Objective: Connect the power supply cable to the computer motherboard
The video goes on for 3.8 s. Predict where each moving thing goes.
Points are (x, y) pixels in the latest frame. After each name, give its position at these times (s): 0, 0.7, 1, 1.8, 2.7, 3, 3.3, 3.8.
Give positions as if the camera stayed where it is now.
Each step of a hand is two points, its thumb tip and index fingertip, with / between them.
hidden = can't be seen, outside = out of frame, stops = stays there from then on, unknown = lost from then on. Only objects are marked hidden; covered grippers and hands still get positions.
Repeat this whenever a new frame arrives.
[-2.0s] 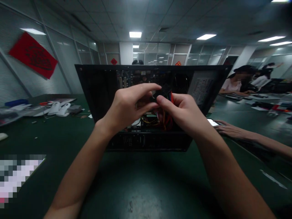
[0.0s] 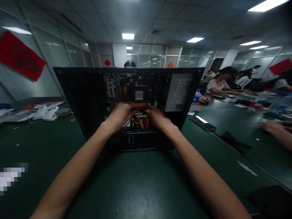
multicolored power cable bundle with black connector: (143, 120) (138, 122) (137, 123) (135, 122) (135, 120) (136, 121) (139, 120) (140, 122)
left hand: (136, 111)/(137, 109) (133, 116)/(136, 116) (133, 117)/(136, 116) (133, 115)/(135, 117) (134, 115)/(134, 116) (135, 114)/(136, 116) (136, 116)/(137, 117) (137, 117)/(137, 118)
right hand: (149, 115)/(144, 113) (143, 119)/(141, 117) (144, 119)/(141, 118) (140, 117)/(139, 116) (140, 115)/(138, 115) (141, 115)/(140, 114) (145, 116)/(141, 115) (146, 116)/(143, 116)

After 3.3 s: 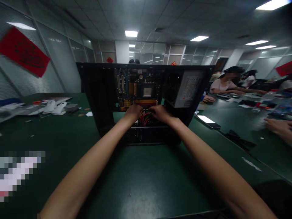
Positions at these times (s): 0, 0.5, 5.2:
multicolored power cable bundle with black connector: (145, 116) (146, 118) (172, 114)
open black computer case: (141, 105) (141, 105) (82, 107)
left hand: (143, 112)/(143, 113) (144, 113)/(143, 115) (88, 112)/(89, 116)
right hand: (151, 113)/(147, 112) (152, 112)/(149, 112) (129, 103)/(124, 108)

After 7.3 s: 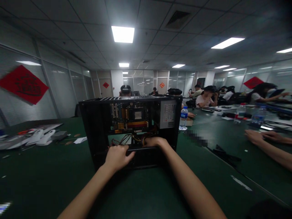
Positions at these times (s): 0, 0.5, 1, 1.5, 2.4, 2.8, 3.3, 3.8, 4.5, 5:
multicolored power cable bundle with black connector: (143, 141) (136, 132) (135, 135) (135, 134) (135, 135) (138, 138) stops
left hand: (134, 151)/(127, 152) (132, 134)/(134, 131) (131, 132)/(136, 119) (131, 129)/(134, 120) (131, 129)/(136, 126) (135, 132)/(138, 130) (135, 133)/(137, 133) stops
right hand: (145, 149)/(145, 148) (138, 118)/(139, 127) (129, 127)/(132, 133) (130, 124)/(132, 126) (141, 128)/(138, 127) (144, 133)/(142, 132) (143, 134)/(142, 132) (142, 135)/(141, 134) (143, 135)/(141, 134) (141, 133)/(139, 132)

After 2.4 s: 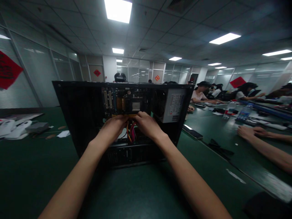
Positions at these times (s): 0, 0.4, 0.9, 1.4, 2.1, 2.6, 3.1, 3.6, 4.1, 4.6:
multicolored power cable bundle with black connector: (131, 130) (134, 133) (134, 133) (134, 134) (134, 133) (133, 134) (134, 134) (135, 133) (137, 133) (138, 133)
left hand: (127, 122)/(132, 119) (131, 126)/(134, 124) (131, 127)/(133, 127) (130, 128)/(132, 127) (131, 127)/(131, 127) (130, 126)/(131, 127) (133, 127)/(131, 128) stops
right hand: (138, 121)/(134, 120) (140, 127)/(139, 125) (140, 128)/(139, 126) (139, 129)/(137, 128) (139, 129)/(137, 128) (137, 127)/(135, 126) (140, 126)/(139, 126) (141, 125)/(140, 124) (142, 127)/(139, 126) (143, 126)/(140, 126)

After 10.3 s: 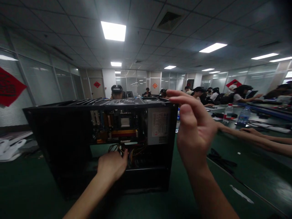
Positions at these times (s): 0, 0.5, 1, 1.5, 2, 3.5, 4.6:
multicolored power cable bundle with black connector: (134, 156) (130, 151) (131, 148) (125, 142) (116, 143) (120, 140) (120, 139)
open black computer case: (109, 148) (119, 147) (119, 148) (110, 145) stops
left hand: (127, 150)/(119, 162) (125, 176)/(119, 172) (129, 172)/(122, 168) (122, 166)/(127, 143) (119, 142)/(116, 142) (114, 157)/(120, 130) (115, 148)/(119, 127)
right hand: (186, 110)/(167, 100) (133, 159)/(135, 156) (135, 155)/(133, 152) (127, 134)/(128, 135) (105, 157)/(113, 153) (106, 153)/(113, 154) (110, 148)/(109, 140)

